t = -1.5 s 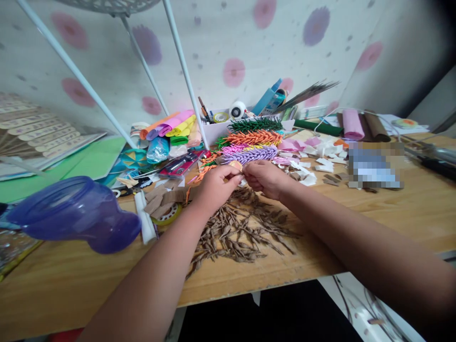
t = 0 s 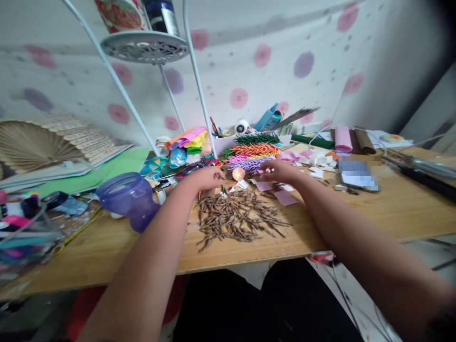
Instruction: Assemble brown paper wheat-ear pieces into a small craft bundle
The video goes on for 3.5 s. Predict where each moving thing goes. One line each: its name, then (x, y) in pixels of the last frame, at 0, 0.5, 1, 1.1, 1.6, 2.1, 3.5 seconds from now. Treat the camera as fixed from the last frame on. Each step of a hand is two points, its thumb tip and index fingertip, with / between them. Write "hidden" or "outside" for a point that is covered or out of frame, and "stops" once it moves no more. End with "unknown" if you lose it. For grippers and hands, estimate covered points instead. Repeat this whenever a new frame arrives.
left hand: (219, 188)/(224, 182) (213, 190)/(215, 190) (215, 182)/(220, 174) (219, 182)/(220, 173) (222, 179)/(221, 181) (225, 182)/(223, 183) (226, 183)/(226, 185)
right hand: (262, 177)/(260, 170) (256, 167)/(257, 170) (254, 182)/(253, 178) (253, 184)/(252, 181) (249, 182)/(245, 177) (248, 184)/(247, 185) (252, 176)/(245, 172)

